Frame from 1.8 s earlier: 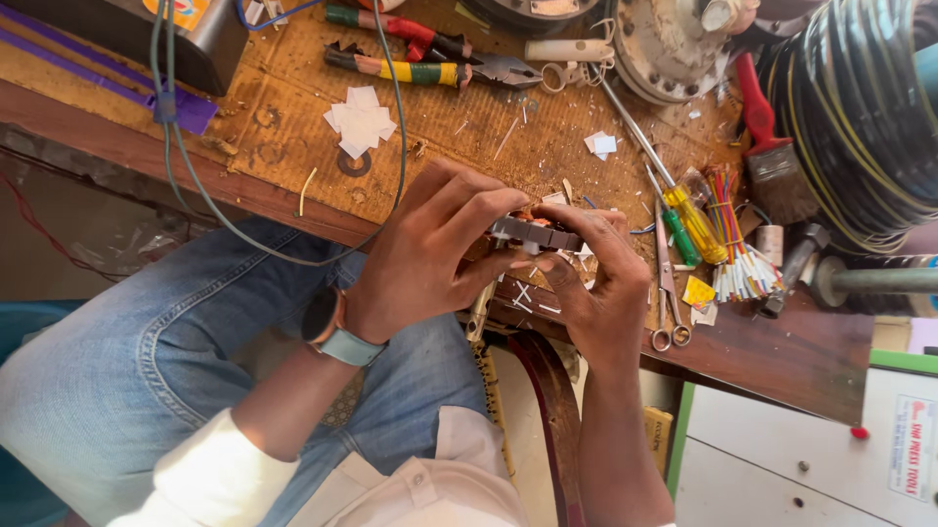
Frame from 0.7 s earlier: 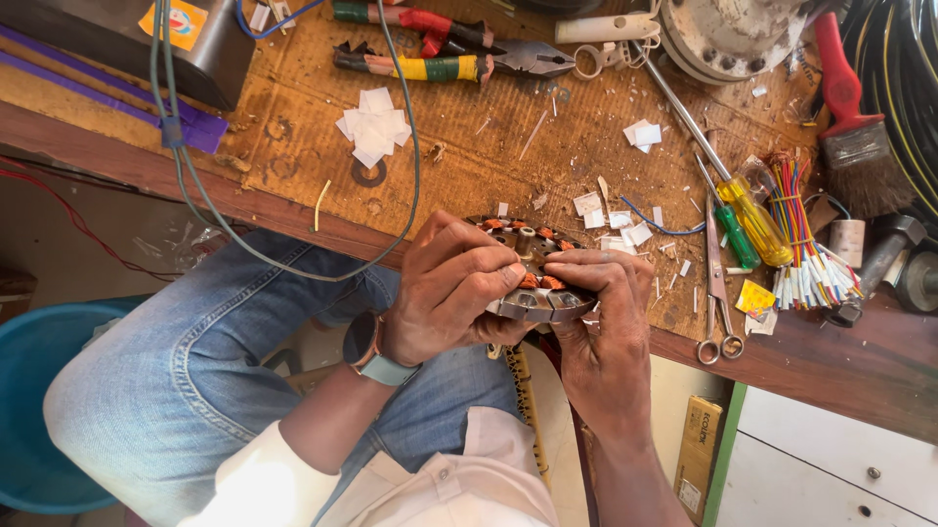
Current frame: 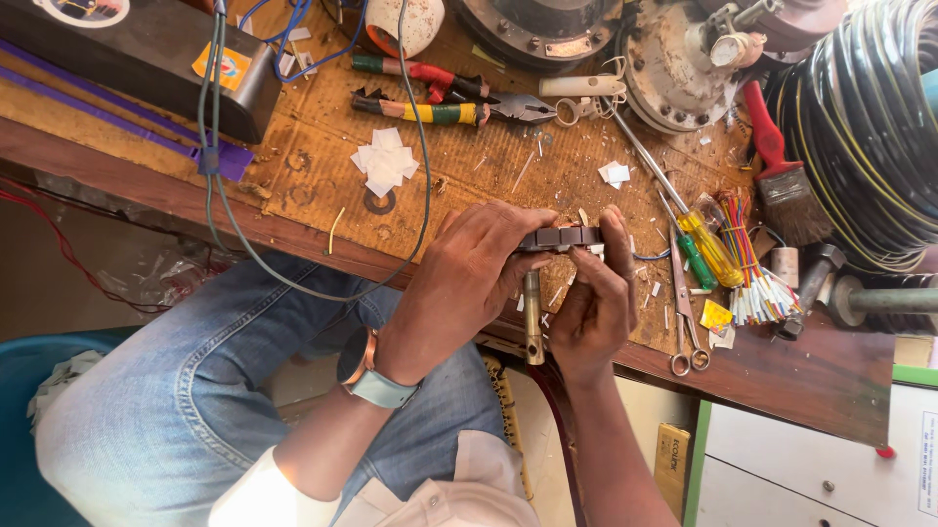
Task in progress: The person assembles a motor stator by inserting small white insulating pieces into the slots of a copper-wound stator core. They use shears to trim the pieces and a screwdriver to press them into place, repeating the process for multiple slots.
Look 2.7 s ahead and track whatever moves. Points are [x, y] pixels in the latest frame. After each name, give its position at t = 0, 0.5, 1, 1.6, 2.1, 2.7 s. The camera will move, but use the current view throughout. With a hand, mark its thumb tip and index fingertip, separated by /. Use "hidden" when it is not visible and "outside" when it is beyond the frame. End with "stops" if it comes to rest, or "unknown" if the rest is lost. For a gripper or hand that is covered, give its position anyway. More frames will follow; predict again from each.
copper-wound stator with shaft: [545, 239] [547, 228] [528, 319] [550, 277] [556, 319] [605, 242]
left hand: [541, 259]/[550, 211] [537, 241]/[534, 205] [518, 314]/[541, 270] [526, 327]/[528, 303] [510, 309]/[495, 268] [525, 222]/[558, 192]
right hand: [588, 263]/[583, 252] [559, 255]/[567, 235] [544, 297]/[561, 266] [557, 317]/[562, 298] [528, 279]/[552, 244] [548, 246]/[584, 212]

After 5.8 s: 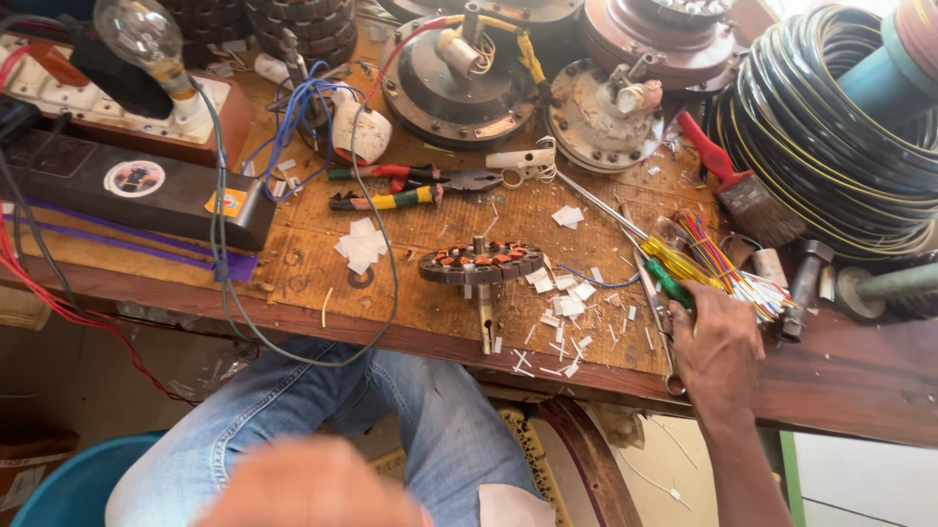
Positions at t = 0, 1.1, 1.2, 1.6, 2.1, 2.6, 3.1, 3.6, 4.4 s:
copper-wound stator with shaft: [481, 265] [510, 265] [510, 266] [512, 265] [526, 269] [539, 265] [551, 269] [511, 261] [506, 260]
green-handled screwdriver: [663, 278] [626, 337] [608, 334] [596, 298] [618, 321] [629, 310] [615, 338] [668, 308] [636, 302]
left hand: [403, 517]/[423, 520] [500, 282]/[509, 243] [501, 284]/[509, 243] [507, 292]/[511, 242] [522, 285]/[535, 246] [534, 275]/[549, 235] [530, 270]/[551, 237] [501, 278]/[514, 233] [493, 277]/[503, 234]
right hand: [673, 306]/[689, 284] [598, 331]/[695, 316] [581, 327]/[659, 309] [573, 299]/[635, 272] [597, 313]/[660, 298] [604, 293]/[671, 298] [590, 324]/[641, 331] [643, 303]/[697, 286] [611, 300]/[659, 278]

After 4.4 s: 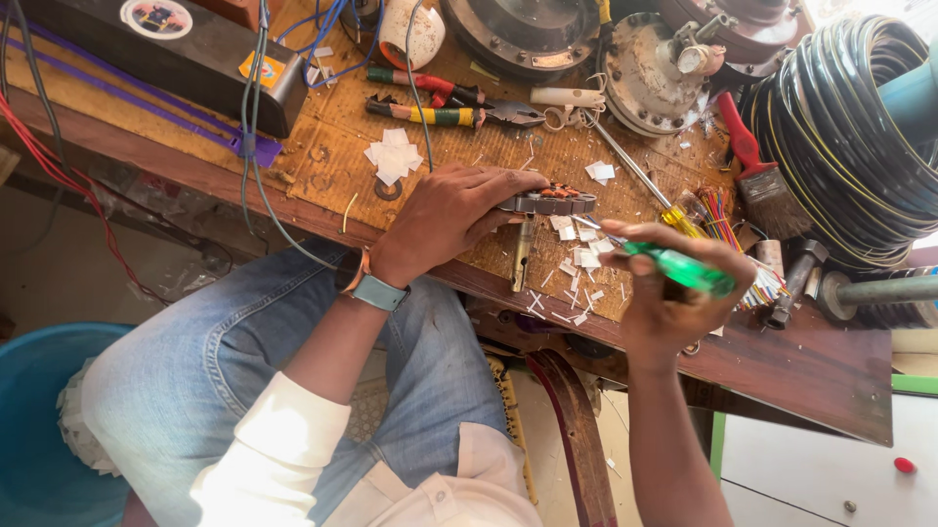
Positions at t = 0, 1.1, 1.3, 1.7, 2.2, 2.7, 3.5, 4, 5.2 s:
green-handled screwdriver: [663, 261] [713, 262] [741, 210] [739, 200] stops
metal scissors: [664, 253] [664, 253] [664, 253] [664, 253] [664, 253] [664, 253] [664, 253] [664, 253] [679, 360]
small white insulating piece: hidden hidden hidden hidden hidden hidden [622, 234] [617, 358] [601, 382]
left hand: [517, 217]/[540, 173] [530, 232]/[544, 181] [527, 228]/[534, 182] [516, 227]/[547, 177] [512, 231]/[538, 187] [551, 239]/[548, 138] [513, 394]/[539, 277] [617, 370]/[621, 335] [600, 358]/[613, 358]
right hand: [639, 255]/[691, 240] [677, 251]/[694, 228] [751, 207]/[776, 180] [564, 237]/[565, 176] [554, 240]/[536, 170] [614, 262]/[607, 243] [635, 230]/[633, 221] [613, 365]/[623, 361] [660, 412]/[680, 366]

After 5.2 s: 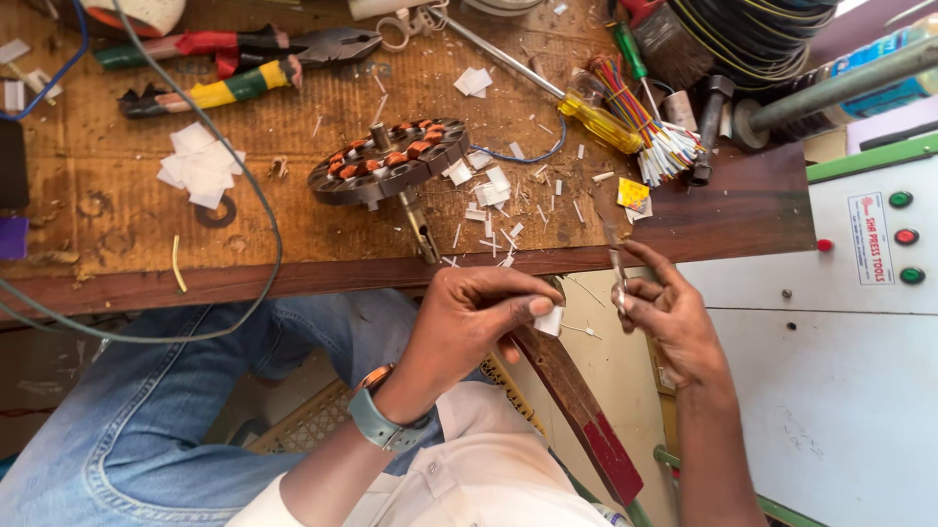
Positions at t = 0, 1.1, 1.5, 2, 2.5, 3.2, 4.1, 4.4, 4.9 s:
metal scissors: [617, 268] [649, 240] [523, 334] [520, 319] [519, 316] [634, 253] [546, 281] [501, 313] [498, 307]
small white insulating piece: [548, 319] [540, 288] [503, 277] [496, 277] [490, 269] [519, 297] [494, 272] [483, 268] [479, 262]
left hand: [540, 297]/[553, 289] [532, 288]/[532, 276] [498, 267]/[496, 266] [490, 264]/[491, 267] [477, 254]/[479, 255] [521, 307]/[531, 232] [489, 261]/[490, 250] [477, 255]/[473, 249] [471, 246]/[467, 244]
right hand: [614, 304]/[621, 250] [552, 310]/[559, 279] [538, 427]/[496, 372] [538, 407]/[505, 377] [544, 414]/[528, 392] [532, 309]/[540, 279] [515, 375]/[496, 328] [511, 430]/[468, 362] [510, 428]/[466, 350]

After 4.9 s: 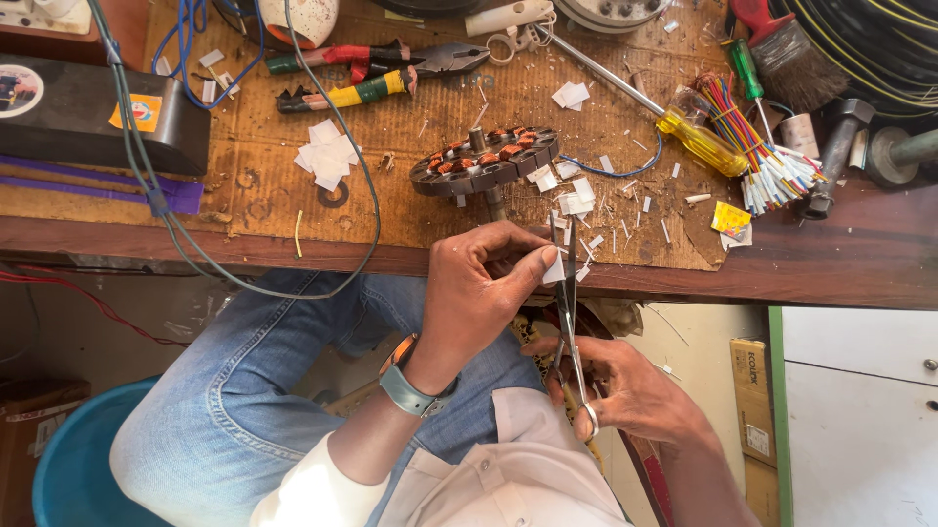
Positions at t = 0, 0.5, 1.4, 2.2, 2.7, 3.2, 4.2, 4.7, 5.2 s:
metal scissors: [567, 313] [561, 309] [700, 268] [576, 310] [572, 320] [572, 332] [665, 188] stops
small white insulating piece: [554, 268] [545, 264] [555, 240] [563, 257] [553, 254] [546, 254] [556, 248] [565, 255] [565, 263]
left hand: [548, 251]/[544, 249] [541, 249]/[538, 251] [535, 243]/[548, 235] [552, 254]/[553, 247] [547, 249]/[550, 248] [539, 249]/[542, 247] [545, 253]/[545, 251] [559, 254]/[564, 250] [554, 264]/[543, 263]
right hand: [564, 437]/[530, 355] [561, 423]/[540, 374] [636, 372]/[603, 312] [564, 431]/[551, 369] [571, 420]/[565, 388] [579, 432]/[574, 413] [565, 259]/[562, 235] [581, 250]/[582, 252] [571, 266]/[571, 249]

